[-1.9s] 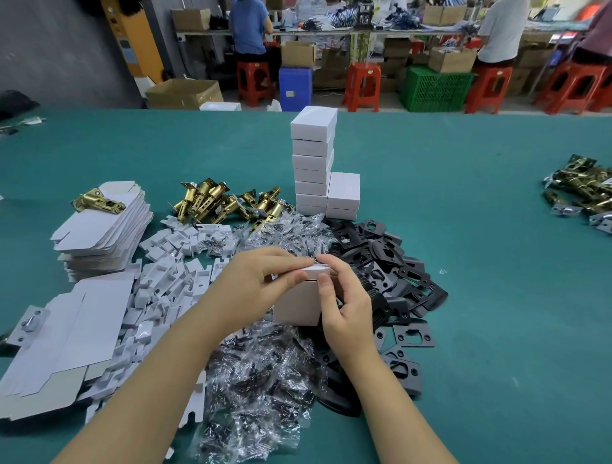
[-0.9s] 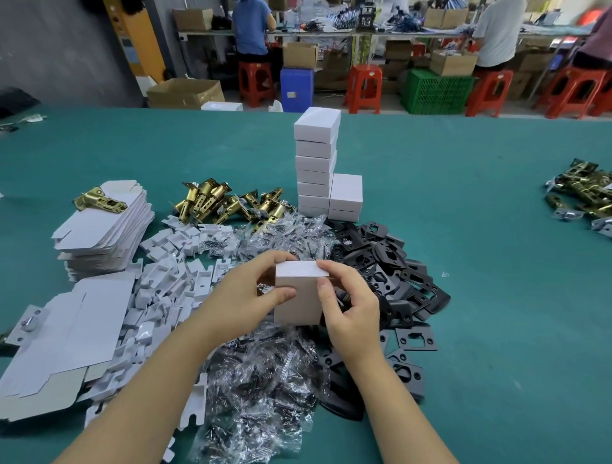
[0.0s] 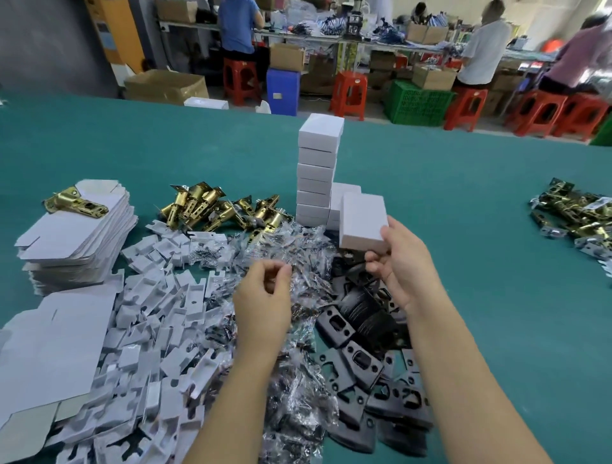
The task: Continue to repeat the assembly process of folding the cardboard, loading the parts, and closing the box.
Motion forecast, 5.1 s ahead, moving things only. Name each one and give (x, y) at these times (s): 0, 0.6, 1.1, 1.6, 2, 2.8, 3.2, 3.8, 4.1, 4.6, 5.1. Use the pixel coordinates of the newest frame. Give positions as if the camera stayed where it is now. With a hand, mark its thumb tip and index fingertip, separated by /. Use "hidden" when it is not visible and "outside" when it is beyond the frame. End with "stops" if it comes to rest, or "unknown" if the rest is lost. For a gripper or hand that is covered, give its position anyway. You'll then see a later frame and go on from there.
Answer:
small white cardboard box: (363, 222) (355, 191) (349, 191) stops
white folding carton blank: (62, 346) (62, 346) (62, 346) (62, 346) (62, 346) (62, 346) (83, 372) (155, 240) (290, 362) (332, 375) (336, 372)
left hand: (287, 266)/(290, 270) (276, 259)/(280, 259) (277, 260)/(281, 260) (280, 262)/(284, 262) (285, 270)/(289, 265) (118, 269)/(129, 262) (117, 313)/(86, 294) (132, 241)/(155, 218) (260, 282)/(284, 259) (337, 349)/(323, 276) (331, 339)/(314, 275)
right hand: (381, 233)/(370, 217) (373, 199)/(365, 190) (366, 193)/(359, 192) (368, 190)/(385, 190) (301, 315)/(296, 297) (289, 372)/(290, 344) (291, 369)/(291, 343) (297, 342)/(301, 316) (308, 311)/(284, 298) (359, 308)/(302, 310) (353, 309)/(300, 313)

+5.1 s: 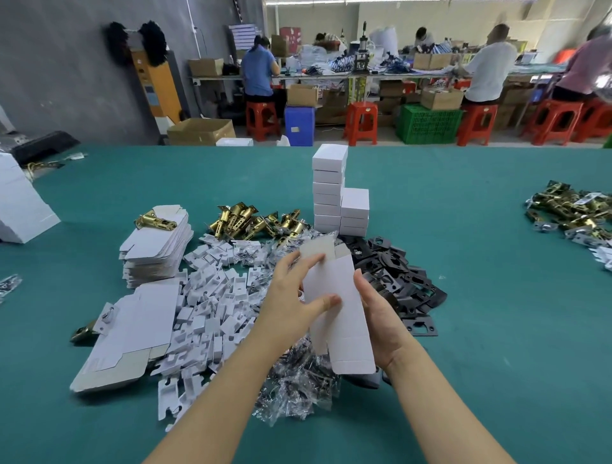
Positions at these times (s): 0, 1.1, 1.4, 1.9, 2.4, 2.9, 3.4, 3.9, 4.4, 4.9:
white folding carton blank: (339, 304) (323, 310) (320, 312) (323, 311) (316, 320) (322, 337) (329, 341) (325, 348) (326, 342) (325, 342)
left hand: (339, 295)/(325, 252) (317, 286)/(296, 248) (312, 286)/(299, 248) (311, 285)/(301, 259) (305, 284)/(295, 254) (301, 289)/(308, 290) (306, 288)/(300, 269) (311, 294)/(310, 292) (306, 288)/(316, 276) (297, 281)/(313, 277)
right hand: (351, 269)/(317, 279) (335, 285)/(327, 279) (328, 290)/(331, 278) (335, 284)/(351, 252) (333, 289)/(326, 273) (330, 288)/(321, 280) (333, 289)/(330, 274) (326, 294)/(321, 296) (318, 305)/(312, 290) (319, 306)/(310, 293)

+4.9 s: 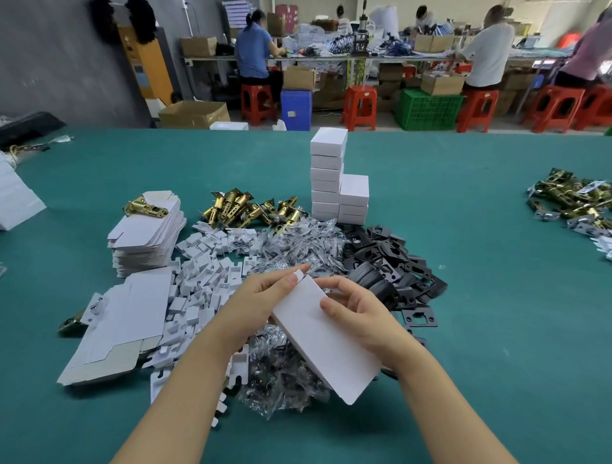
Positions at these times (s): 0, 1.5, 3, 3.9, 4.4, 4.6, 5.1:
white folding carton blank: (325, 337) (343, 345) (340, 330) stops
left hand: (296, 272)/(312, 267) (321, 302)/(324, 269) (290, 279)/(315, 265) (298, 271)/(319, 276) (295, 274)/(318, 278) (292, 281)/(316, 270) (292, 280)/(318, 279)
right hand: (318, 298)/(309, 284) (328, 299)/(315, 294) (333, 286)/(319, 277) (335, 288)/(323, 284) (333, 294)/(316, 290) stops

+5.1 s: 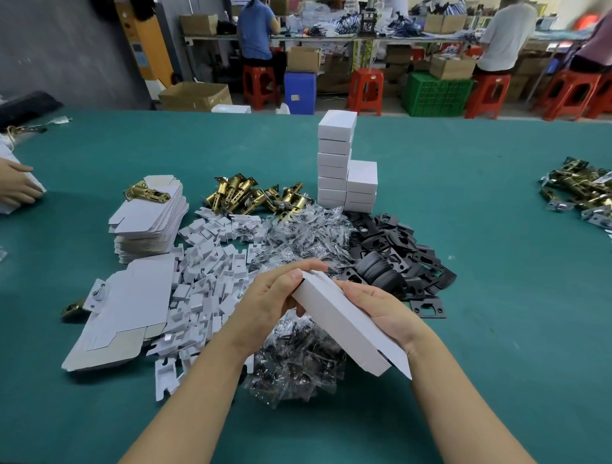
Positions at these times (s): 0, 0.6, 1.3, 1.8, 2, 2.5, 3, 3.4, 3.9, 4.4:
white folding carton blank: (348, 321) (348, 324) (332, 323) (330, 324) (341, 304) (328, 266) (339, 244) (335, 244) (330, 248) (330, 248)
brass door latch: hidden hidden hidden hidden hidden hidden hidden (249, 185) (272, 174) (279, 163)
left hand: (301, 269)/(327, 269) (303, 275)/(328, 268) (296, 267)/(315, 258) (299, 265)/(315, 260) (299, 289)/(322, 256) (324, 299)/(328, 280) (278, 218)/(282, 224) (252, 208)/(251, 205) (269, 178)/(263, 170) (305, 176)/(303, 170)
right hand: (340, 285)/(323, 284) (340, 286)/(321, 285) (337, 277)/(328, 252) (335, 280)/(327, 262) (345, 268)/(331, 260) (330, 283)/(325, 260) (336, 261)/(340, 249) (335, 260)/(339, 248) (331, 262)/(334, 251) (332, 261)/(333, 248)

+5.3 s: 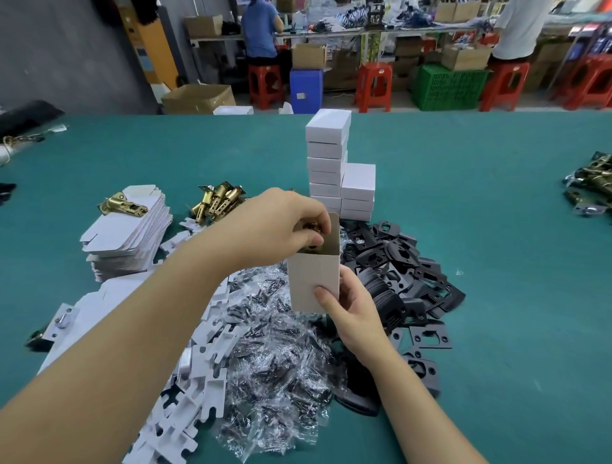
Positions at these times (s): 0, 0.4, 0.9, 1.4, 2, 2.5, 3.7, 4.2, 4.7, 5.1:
white folding carton blank: (314, 273) (322, 265) (309, 271) (307, 271) (308, 271) (312, 275) (313, 269) (306, 272) (324, 281) (309, 271)
white plastic insert: hidden hidden hidden hidden (265, 217) (311, 248) hidden hidden hidden hidden
black strike plate: (430, 336) (430, 336) (430, 336) (430, 336) (430, 336) (430, 336) hidden hidden (330, 246) (293, 239)
left hand: (321, 233)/(329, 232) (317, 235)/(323, 240) (239, 249)/(234, 256) (223, 278)/(216, 273) (251, 212)/(269, 200) (301, 227)/(310, 233) unknown
right hand: (315, 284)/(316, 263) (322, 284)/(326, 261) (313, 292)/(318, 266) (312, 292)/(318, 267) (312, 293)/(318, 266) (313, 292)/(316, 269) (321, 283)/(323, 272) (315, 288)/(320, 275) (310, 291)/(314, 278) (312, 289)/(316, 270)

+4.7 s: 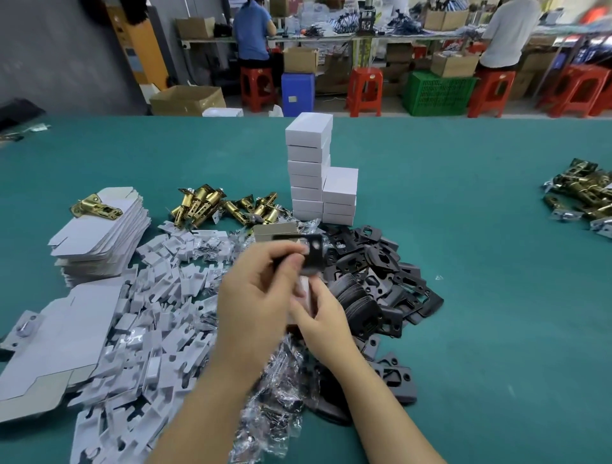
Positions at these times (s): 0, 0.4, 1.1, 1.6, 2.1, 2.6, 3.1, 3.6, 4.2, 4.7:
white folding carton blank: (300, 287) (285, 277) (288, 280) (292, 277) (300, 268) stops
black strike plate: (304, 252) (268, 244) hidden hidden hidden hidden hidden hidden hidden hidden
left hand: (299, 262)/(308, 247) (256, 247)/(262, 239) (276, 250)/(294, 262) (289, 250)/(305, 251) (241, 271)/(241, 269) (257, 295)/(246, 272) (251, 281)/(247, 280) (242, 285)/(255, 282) (261, 305)/(263, 300) (256, 315)/(268, 295)
right hand: (285, 297)/(290, 284) (287, 295)/(292, 276) (288, 294)/(291, 278) (292, 292)/(295, 273) (300, 285)/(303, 270) stops

